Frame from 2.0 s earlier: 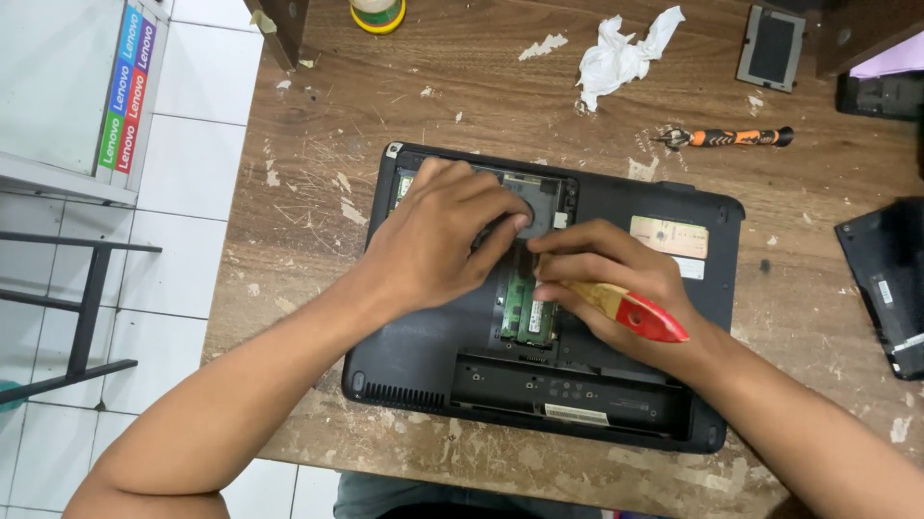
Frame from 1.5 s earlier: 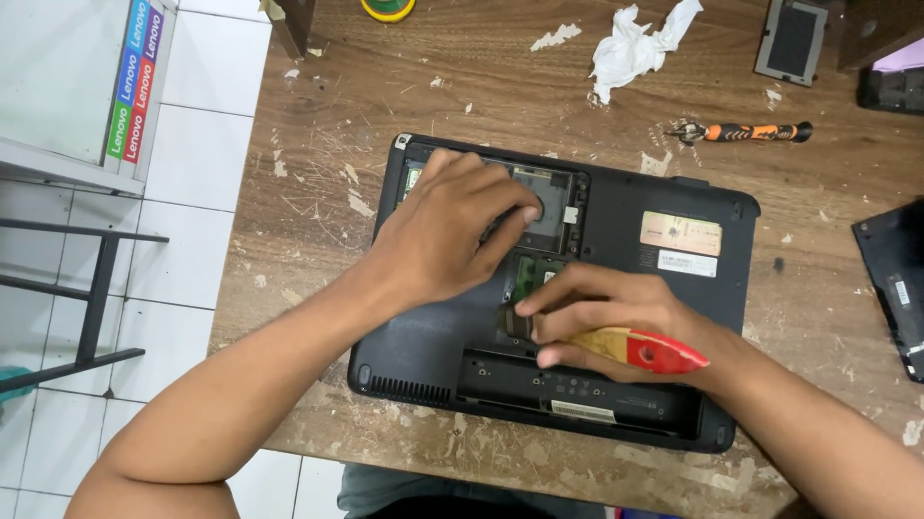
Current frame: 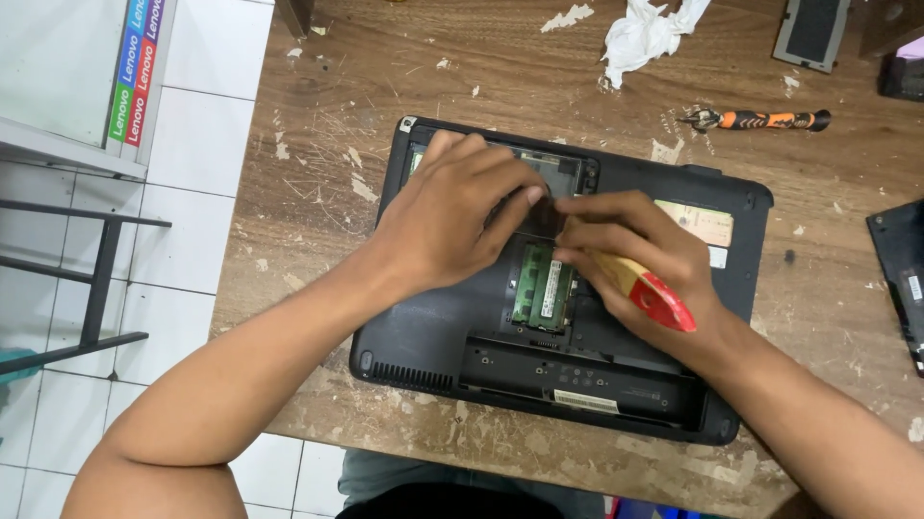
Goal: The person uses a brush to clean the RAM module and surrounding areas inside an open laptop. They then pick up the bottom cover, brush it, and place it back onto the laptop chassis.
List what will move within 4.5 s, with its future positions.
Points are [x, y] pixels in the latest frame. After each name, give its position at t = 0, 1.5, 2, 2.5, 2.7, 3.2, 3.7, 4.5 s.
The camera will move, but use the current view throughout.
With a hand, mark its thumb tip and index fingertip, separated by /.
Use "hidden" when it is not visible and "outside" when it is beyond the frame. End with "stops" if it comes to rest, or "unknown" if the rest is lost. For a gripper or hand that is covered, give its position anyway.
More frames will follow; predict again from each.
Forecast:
wooden brush with red-tipped handle: [618, 271] [637, 290] [616, 284] [706, 229] [774, 268] [769, 322] [772, 345] [772, 345]
left hand: [533, 194]/[535, 197] [520, 171]/[528, 177] [527, 175]/[530, 180] [543, 247]/[550, 225] [542, 251]/[547, 232] [540, 235]/[537, 235] [542, 241]/[530, 234] [537, 227]/[521, 229]
right hand: [558, 260]/[551, 248] [581, 304]/[578, 309] [571, 287]/[578, 294] [676, 248]/[700, 246] [735, 284]/[769, 264] [748, 335]/[769, 315] [794, 311]/[810, 288] [891, 234]/outside

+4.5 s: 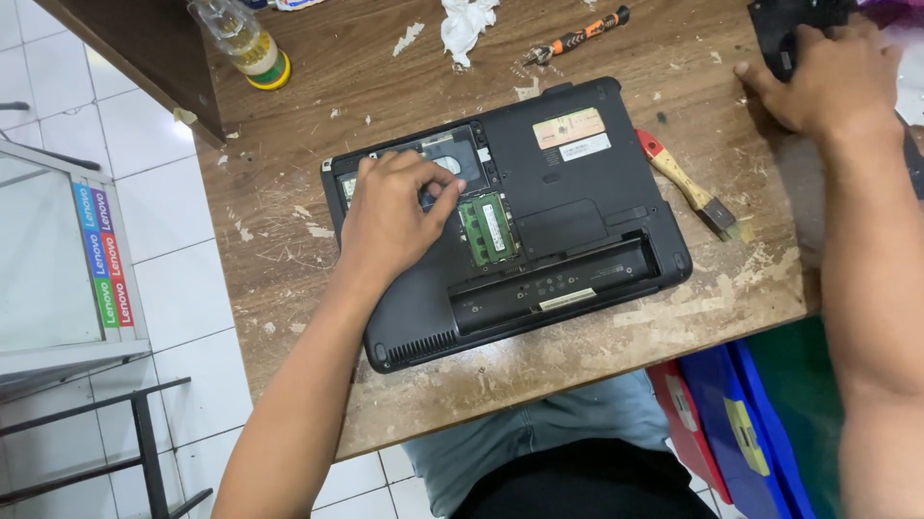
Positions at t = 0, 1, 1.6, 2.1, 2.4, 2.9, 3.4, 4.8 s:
wooden brush with red-tipped handle: [687, 185] [687, 185] [687, 185] [687, 185] [687, 185] [687, 185] [687, 185] [778, 63]
black vented laptop cover: [787, 36] [787, 36] [743, 90] [721, 116] [733, 88] [565, 130] [561, 149] [618, 140]
long black plastic speaker bar: [910, 144] [816, 179] [808, 174] [805, 123] stops
left hand: [461, 186]/[451, 194] [395, 133]/[402, 149] [398, 133]/[404, 151] [403, 133]/[406, 150] [403, 133]/[406, 150] [460, 173]/[453, 151] [549, 276]/[525, 88] [573, 207]/[568, 102]
right hand: [741, 63]/[804, 51] [731, 67]/[814, 60] [713, 95]/outside [742, 82]/[750, 68] [771, 38]/[771, 28] [607, 110]/[596, 92] [673, 167]/[690, 153] [720, 80]/[720, 102]

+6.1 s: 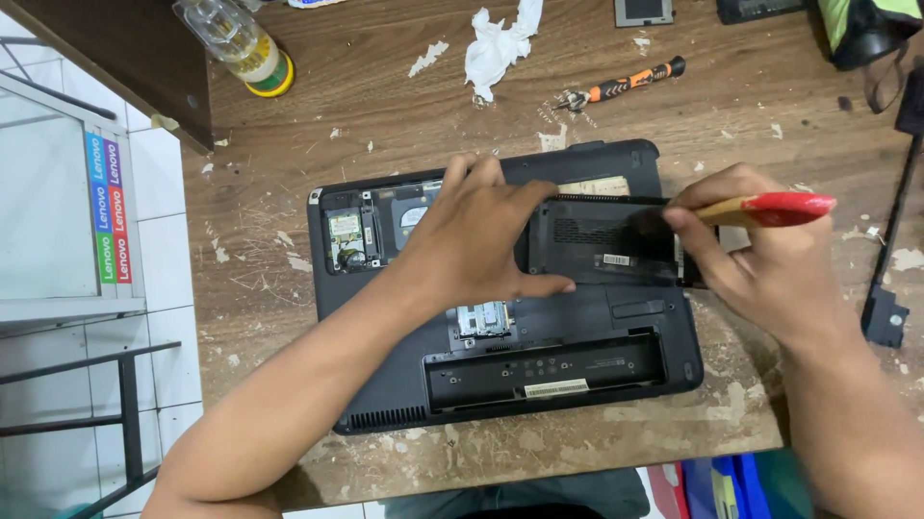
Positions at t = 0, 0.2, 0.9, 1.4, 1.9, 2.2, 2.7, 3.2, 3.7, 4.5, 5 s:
wooden brush with red-tipped handle: [736, 213] [810, 177] [761, 185] [751, 210] stops
black vented laptop cover: [614, 241] [621, 241] [494, 91] [568, 178] [490, 229] [440, 202] [415, 224] [412, 220] [406, 220] stops
left hand: [572, 293]/[554, 190] [571, 293]/[549, 188] [450, 143]/[475, 108] [463, 206]/[460, 208] [374, 198]/[369, 280] [368, 236]/[331, 166] [370, 286]/[354, 189] [363, 277]/[349, 184] [353, 266]/[352, 192] [351, 272]/[350, 186] [360, 283]/[350, 184]
right hand: [678, 212]/[688, 208] [754, 155]/[772, 167] [735, 190]/[781, 129] [696, 186]/[768, 115] [568, 245]/[573, 184] [521, 259]/[488, 148] [496, 271]/[456, 173] [495, 270]/[457, 170] [499, 263]/[455, 164] [496, 241]/[453, 158] [494, 263]/[453, 170]

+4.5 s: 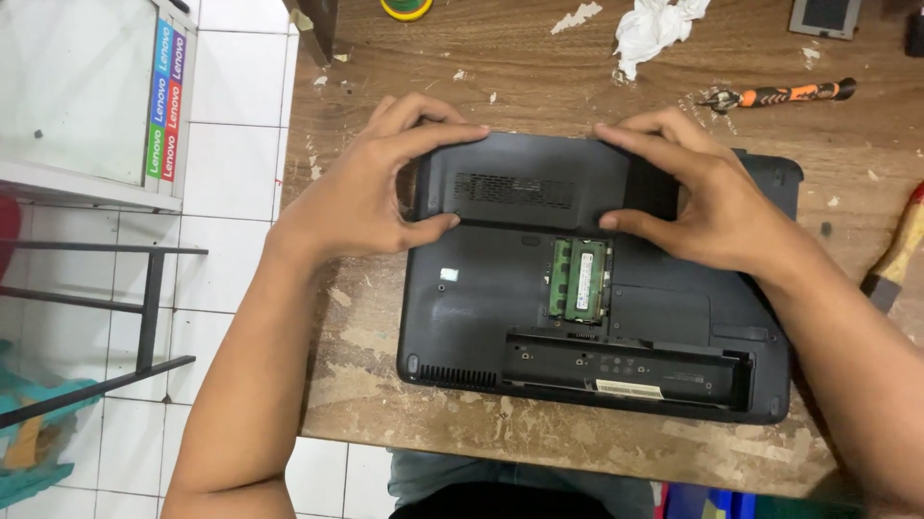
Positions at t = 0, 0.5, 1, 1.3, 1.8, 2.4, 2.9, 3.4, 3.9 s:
black vented laptop cover: [523, 183] [521, 185] [539, 157] [546, 146] [546, 136] [550, 132] [552, 133] [549, 131] [522, 130]
left hand: [456, 223]/[486, 133] [462, 237]/[484, 131] [469, 168]/[468, 100] [463, 140]/[467, 135] [454, 123]/[463, 113] [451, 123]/[463, 102] [448, 123]/[464, 101] [444, 114]/[446, 85] [413, 100]/[436, 57]
right hand: [607, 227]/[596, 129] [599, 250]/[588, 142] [640, 187]/[624, 134] [661, 161]/[622, 144] [655, 136]/[642, 116] [663, 132]/[658, 109] [664, 131]/[655, 111] [661, 143]/[662, 116] [613, 193]/[608, 190]

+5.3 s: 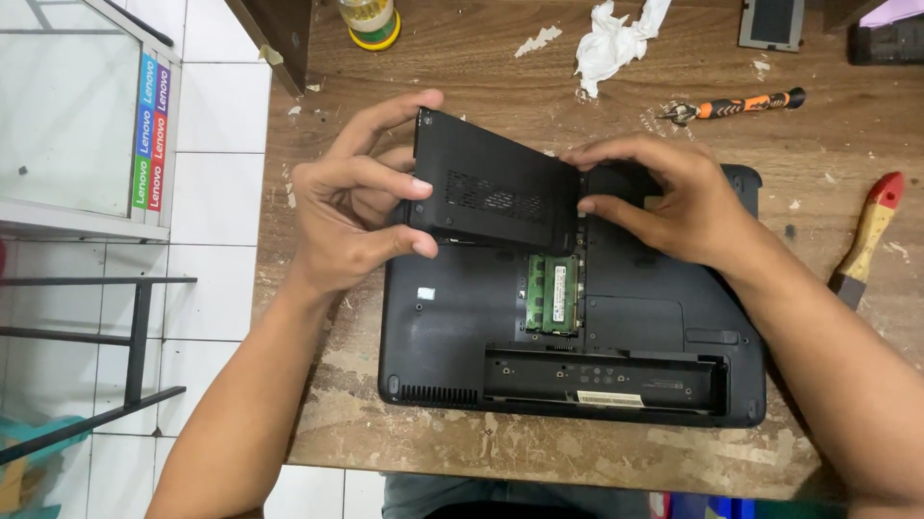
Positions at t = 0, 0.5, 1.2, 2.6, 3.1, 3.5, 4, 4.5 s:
black vented laptop cover: [494, 185] [504, 189] [503, 177] [504, 176] [512, 145] [514, 148] [513, 145] [505, 149]
left hand: [435, 243]/[425, 193] [446, 246]/[435, 196] [456, 222]/[437, 142] [437, 192]/[448, 155] [397, 146]/[445, 128] [414, 141]/[416, 88] [413, 142]/[435, 116] [406, 155]/[426, 151]
right hand: [583, 216]/[580, 163] [576, 209]/[577, 168] [565, 263]/[561, 147] [590, 201]/[574, 164] [629, 148]/[604, 144] [619, 143]/[612, 132] [615, 166]/[610, 145] [597, 164]/[599, 149]

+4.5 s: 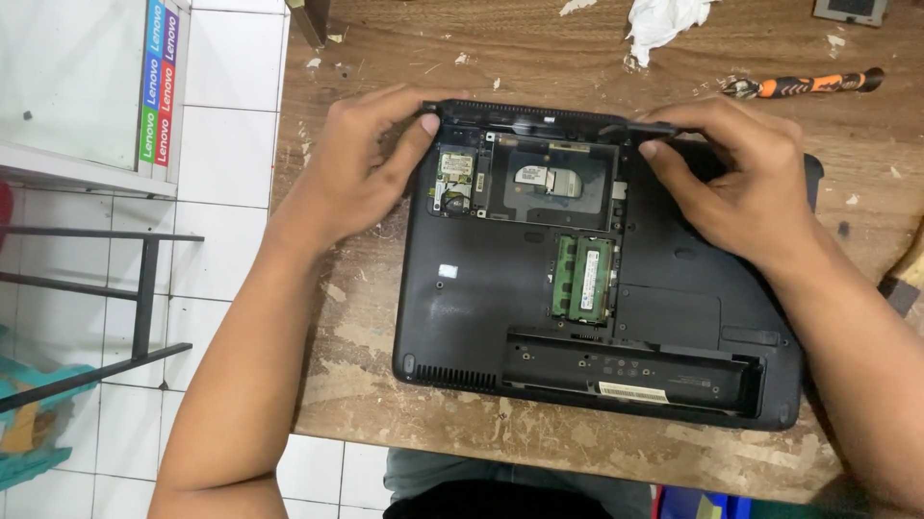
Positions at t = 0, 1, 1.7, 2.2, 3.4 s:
black vented laptop cover: [546, 118] [529, 175] [527, 176] [542, 170] [693, 250]
left hand: [437, 118]/[458, 115] [476, 226]/[493, 142] [479, 219]/[497, 127] [499, 221]/[493, 111] [635, 294]/[668, 168]
right hand: [645, 141]/[650, 124] [638, 183]/[625, 170] [603, 249]/[602, 141] [603, 240]/[621, 126] [830, 194]/[840, 152]

